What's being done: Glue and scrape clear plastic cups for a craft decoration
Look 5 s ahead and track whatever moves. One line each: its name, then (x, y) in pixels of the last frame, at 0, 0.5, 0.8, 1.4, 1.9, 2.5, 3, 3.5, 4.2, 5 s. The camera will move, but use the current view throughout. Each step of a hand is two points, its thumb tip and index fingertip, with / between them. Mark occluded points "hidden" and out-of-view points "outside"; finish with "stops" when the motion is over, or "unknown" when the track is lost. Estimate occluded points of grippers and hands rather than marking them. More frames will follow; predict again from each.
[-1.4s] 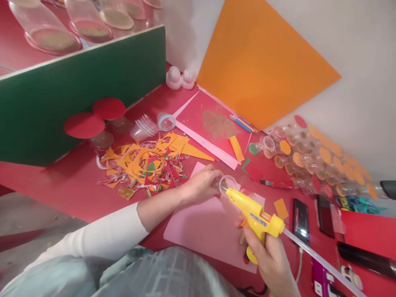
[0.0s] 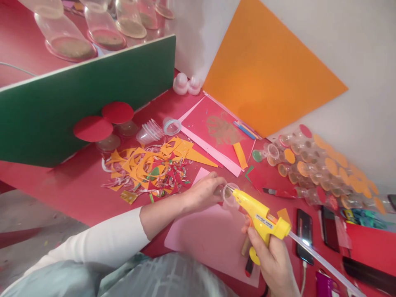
yellow hot glue gun: (261, 218) (259, 221) (260, 219) (263, 214) (262, 214) (267, 215) (269, 216) (264, 213) (271, 216) (272, 218)
right hand: (247, 226)/(243, 225) (248, 232)/(243, 230) (248, 227)/(243, 227) (250, 223)/(246, 226) (249, 222)/(245, 227) (253, 225)/(252, 224) (255, 225)/(254, 224) (249, 222)/(248, 228) (253, 225)/(253, 234) (254, 227)/(251, 224)

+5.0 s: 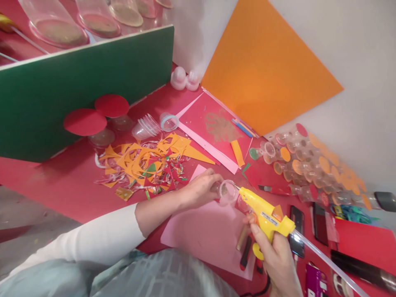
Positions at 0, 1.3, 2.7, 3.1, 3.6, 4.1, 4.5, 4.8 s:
right hand: (249, 223)/(246, 221) (251, 222)/(250, 222) (252, 225)/(251, 231) (252, 224)/(252, 229) (254, 227)/(249, 227) (255, 227)/(248, 223) (254, 226)/(250, 223) (255, 228)/(251, 225)

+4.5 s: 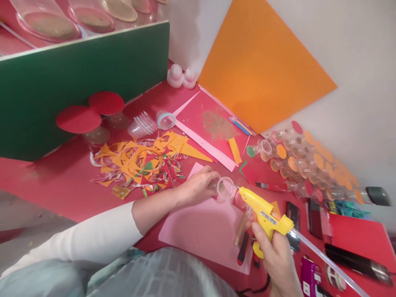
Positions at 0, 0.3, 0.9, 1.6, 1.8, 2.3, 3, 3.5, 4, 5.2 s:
right hand: (250, 222)/(247, 219) (252, 224)/(248, 221) (253, 228)/(251, 228) (253, 225)/(251, 227) (252, 225)/(251, 228) (251, 225)/(249, 223) (250, 221)/(246, 220) (250, 221)/(247, 227) (248, 219)/(246, 229) (252, 228)/(249, 225)

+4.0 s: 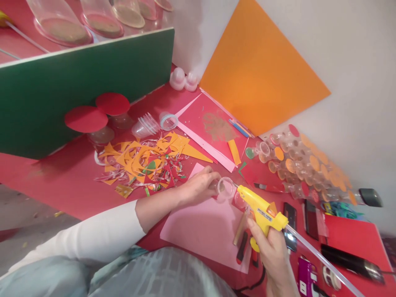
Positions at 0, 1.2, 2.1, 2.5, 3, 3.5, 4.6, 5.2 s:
yellow hot glue gun: (262, 211) (267, 219) (265, 218) (266, 223) (266, 220) (265, 218) (266, 221) (267, 223)
right hand: (248, 218)/(245, 228) (251, 226)/(248, 224) (251, 224)/(250, 231) (250, 229)/(249, 233) (251, 227)/(250, 226) (252, 224)/(248, 225) (254, 227)/(251, 233) (255, 230)/(252, 232)

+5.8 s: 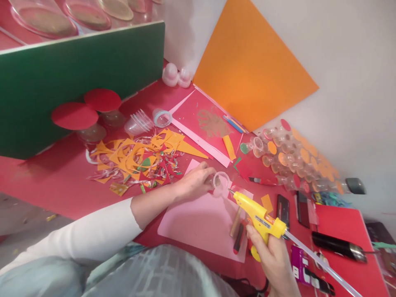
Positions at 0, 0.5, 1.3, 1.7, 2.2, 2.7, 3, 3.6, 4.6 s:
right hand: (248, 227)/(247, 233) (247, 224)/(245, 225) (251, 222)/(246, 222) (251, 222)/(246, 227) (252, 219)/(246, 223) (250, 216)/(248, 230) (250, 219)/(246, 229) (249, 225)/(248, 237) (250, 220)/(241, 232)

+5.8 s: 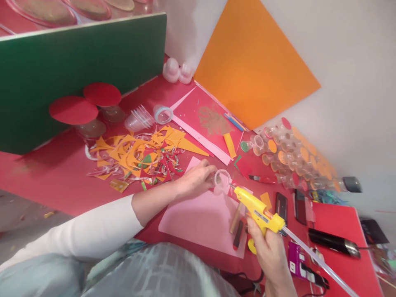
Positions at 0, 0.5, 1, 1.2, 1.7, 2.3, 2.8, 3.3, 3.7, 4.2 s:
right hand: (247, 220)/(245, 229) (248, 221)/(244, 234) (248, 223)/(243, 231) (252, 225)/(246, 225) (254, 226)/(244, 226) (251, 230)/(247, 230) (250, 227)/(248, 228) (253, 220)/(249, 227) (251, 224)/(248, 232) (250, 228)/(248, 234)

